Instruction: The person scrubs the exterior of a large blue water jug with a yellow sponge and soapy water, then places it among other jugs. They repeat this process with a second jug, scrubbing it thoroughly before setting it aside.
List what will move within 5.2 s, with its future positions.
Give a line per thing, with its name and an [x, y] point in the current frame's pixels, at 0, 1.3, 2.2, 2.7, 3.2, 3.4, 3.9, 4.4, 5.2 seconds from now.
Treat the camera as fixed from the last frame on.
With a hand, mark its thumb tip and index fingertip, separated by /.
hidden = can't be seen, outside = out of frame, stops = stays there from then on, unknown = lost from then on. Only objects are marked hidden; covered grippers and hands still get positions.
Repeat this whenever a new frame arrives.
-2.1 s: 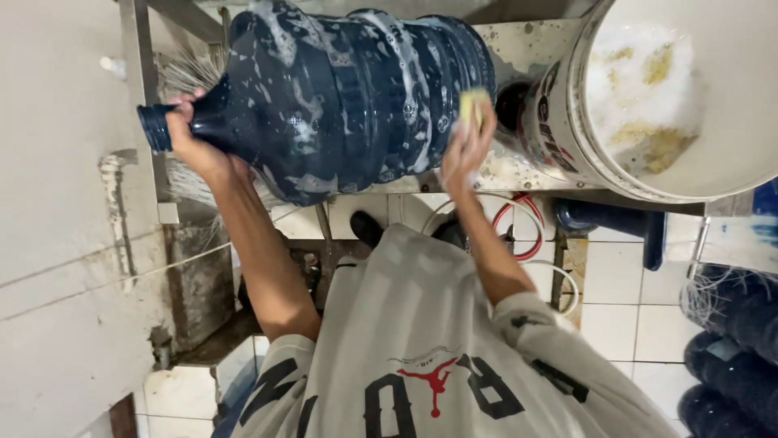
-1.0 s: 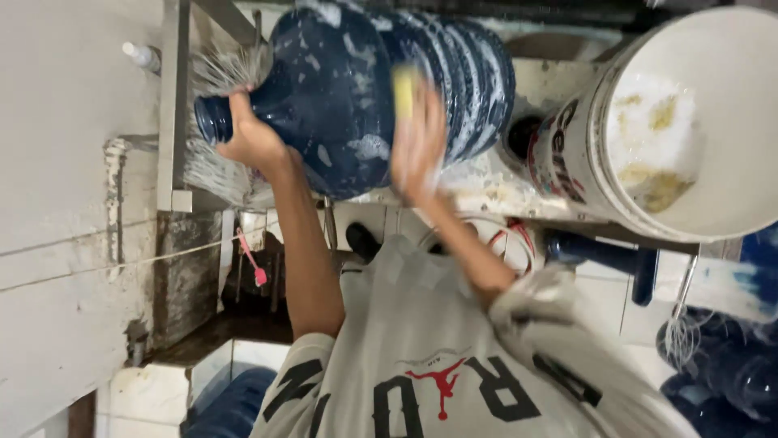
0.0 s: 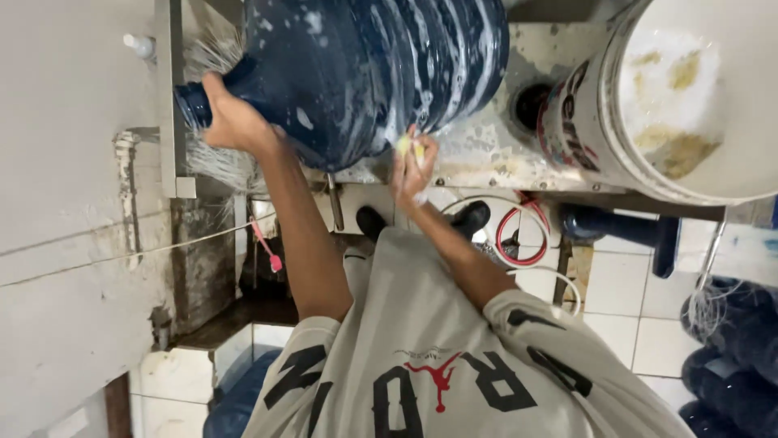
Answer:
large blue water jug: [359, 73] [342, 96] [351, 97] [358, 96] [358, 91] [360, 88] [360, 90] [371, 93] [395, 95]
yellow sponge: [411, 148] [441, 142] [468, 84] [488, 41] [436, 87] [409, 81] [346, 68] [290, 77] [397, 177]
left hand: [212, 76]/[227, 80] [198, 133]/[214, 134] [205, 149]/[231, 152] [211, 109]/[219, 107] [210, 114]/[219, 111] [214, 113]/[221, 109] [219, 121]/[226, 119] [230, 129]/[239, 127] [256, 127]/[270, 128]
right hand: [407, 142]/[414, 127] [445, 132]/[452, 131] [494, 78]/[495, 74] [484, 70]/[494, 48] [437, 103]/[437, 74] [408, 109]/[406, 79] [364, 98]/[355, 74] [320, 108]/[305, 84] [401, 171]/[392, 158]

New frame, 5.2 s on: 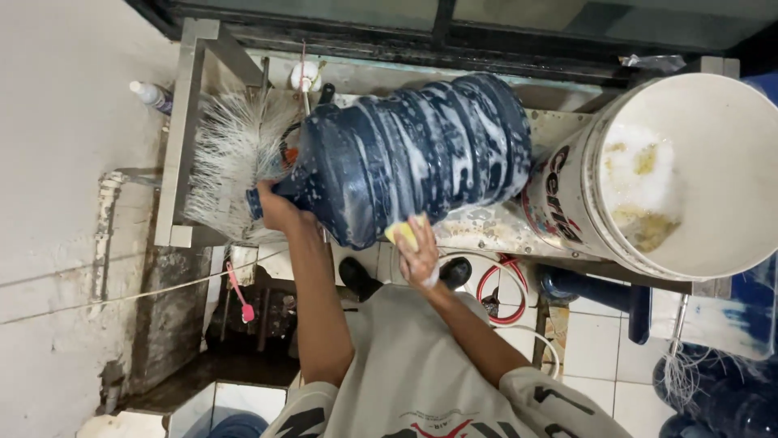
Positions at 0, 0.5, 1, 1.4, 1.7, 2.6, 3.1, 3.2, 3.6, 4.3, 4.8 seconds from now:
large blue water jug: [404, 158] [403, 155] [396, 159] [381, 183] [372, 169] [407, 130] [439, 111] [448, 101] [507, 100] [535, 104] [593, 181]
yellow sponge: [402, 234] [488, 201] [527, 169] [498, 104] [509, 149] [518, 121] [515, 97] [509, 160] [591, 14] [591, 125] [660, 236]
left hand: [269, 178]/[281, 179] [264, 186]/[276, 186] [258, 191]/[266, 187] [217, 175]/[227, 175] [208, 173]/[221, 177] [262, 96]/[259, 91] [324, 38]/[312, 33] [354, 22]/[338, 18] [535, 26]/[507, 13] [552, 69]/[532, 13] [509, 137]/[492, 98]
right hand: [405, 228]/[399, 216] [472, 210]/[473, 189] [492, 186]/[502, 163] [490, 125]/[475, 116] [495, 180]/[485, 169] [498, 140]/[500, 124] [484, 121]/[496, 93] [470, 177]/[489, 143] [540, 66]/[554, 25] [543, 135]/[553, 113] [670, 213]/[706, 201]

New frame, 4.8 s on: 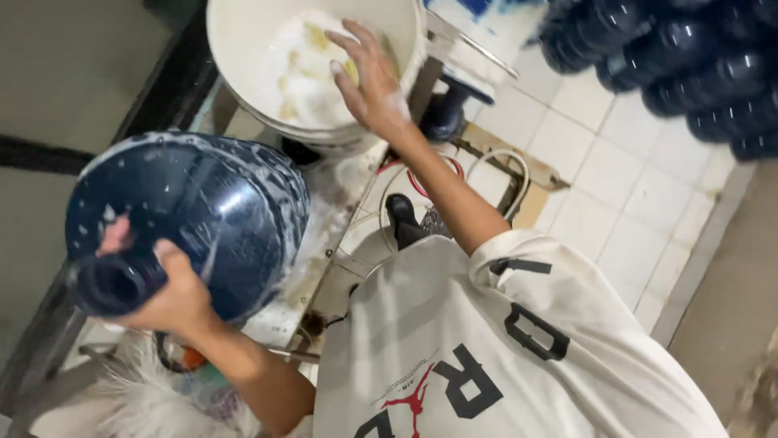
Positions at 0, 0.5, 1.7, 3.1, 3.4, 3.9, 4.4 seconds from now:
large blue water jug: [188, 231] [332, 257] [772, 215] outside outside stops
yellow sponge: [272, 185] [402, 163] hidden hidden hidden hidden hidden
left hand: [164, 241]/[112, 247] [380, 332]/[371, 323] outside outside outside outside outside
right hand: [342, 76]/[338, 43] [425, 260]/[396, 259] outside/[753, 257] [767, 178]/[757, 202] [756, 172]/[751, 197] outside outside

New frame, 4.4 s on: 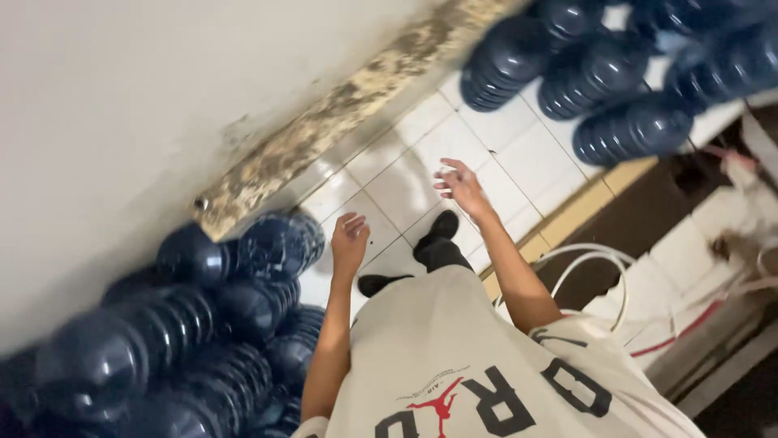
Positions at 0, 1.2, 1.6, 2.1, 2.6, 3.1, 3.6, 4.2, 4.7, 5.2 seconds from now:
large blue water jug: [502, 63] [502, 63] [502, 63] [526, 56] [663, 82] [737, 170] [766, 278] outside outside outside
left hand: [365, 230]/[355, 216] [522, 64]/[516, 46] [526, 53]/[535, 25] [564, 36]/[571, 17] outside outside outside outside outside outside
right hand: [447, 177]/[444, 165] [556, 86]/[552, 85] [529, 99]/[527, 101] [550, 92]/[549, 101] [682, 126]/[668, 123] [748, 212]/[738, 203] [776, 314]/[765, 306] outside outside outside

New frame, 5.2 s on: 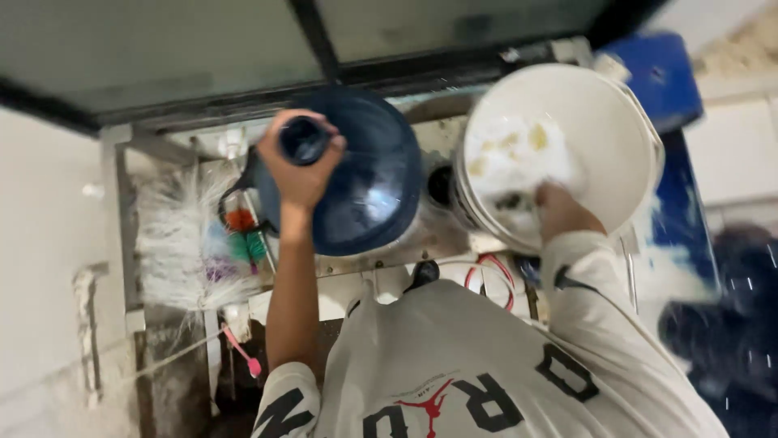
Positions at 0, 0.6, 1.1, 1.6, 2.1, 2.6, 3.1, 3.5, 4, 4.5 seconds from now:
large blue water jug: [338, 170] [332, 172] [330, 181] [330, 177] [340, 175] [340, 176] [337, 183] [343, 180] [326, 180] [327, 182]
yellow sponge: [545, 191] [557, 176] [362, 97] [358, 197] [358, 194] [318, 212] [372, 180] [253, 175] [330, 107] [364, 110]
left hand: [343, 135]/[321, 121] [361, 140]/[337, 119] [356, 158]/[329, 113] [369, 159]/[348, 109] [368, 158]/[346, 110] [356, 160]/[346, 127] [356, 163]/[346, 121] [354, 162]/[346, 118] [348, 196]/[287, 159] [349, 197]/[287, 164]
right hand: [526, 174]/[520, 166] [545, 161]/[537, 143] [382, 109]/[381, 74] [370, 212]/[382, 185] [364, 209]/[359, 182] [339, 226]/[326, 202] [370, 199]/[375, 172] [286, 212]/[281, 193] [377, 100]/[371, 93] [379, 137]/[381, 120]

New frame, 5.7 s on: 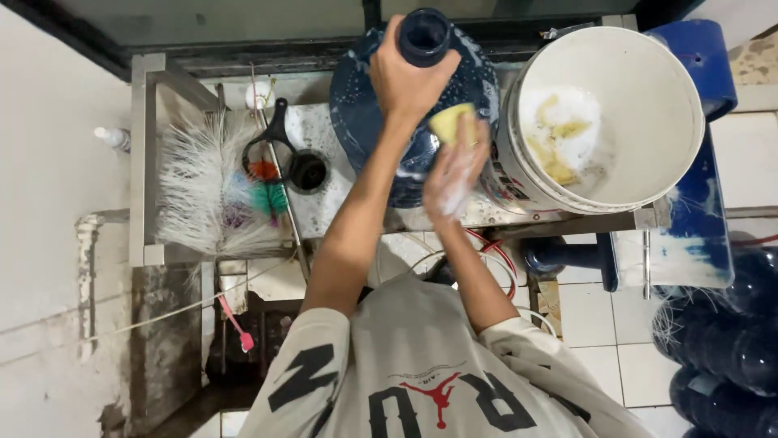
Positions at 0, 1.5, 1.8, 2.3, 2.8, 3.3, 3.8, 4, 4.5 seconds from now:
large blue water jug: [413, 112] [287, 170] [292, 169] [301, 180] [301, 178] [305, 168] [305, 165] [302, 163] [306, 177]
yellow sponge: [453, 124] [331, 174] [334, 118] [357, 105] [391, 92] [438, 132] [434, 134] [433, 135] [418, 179]
left hand: [453, 49]/[424, 31] [169, 190]/[163, 185] [169, 190]/[164, 187] [172, 226]/[166, 223] [172, 221]/[166, 217] [171, 194]/[165, 188] [160, 188]/[164, 186] [154, 180]/[161, 175] [168, 190]/[165, 182]
right hand: [453, 144]/[466, 115] [326, 185]/[334, 154] [339, 136]/[345, 116] [368, 126]/[371, 105] [396, 104]/[402, 89] [428, 144]/[433, 141] [435, 170]/[421, 163] [436, 140]/[433, 144] [411, 183]/[416, 159]

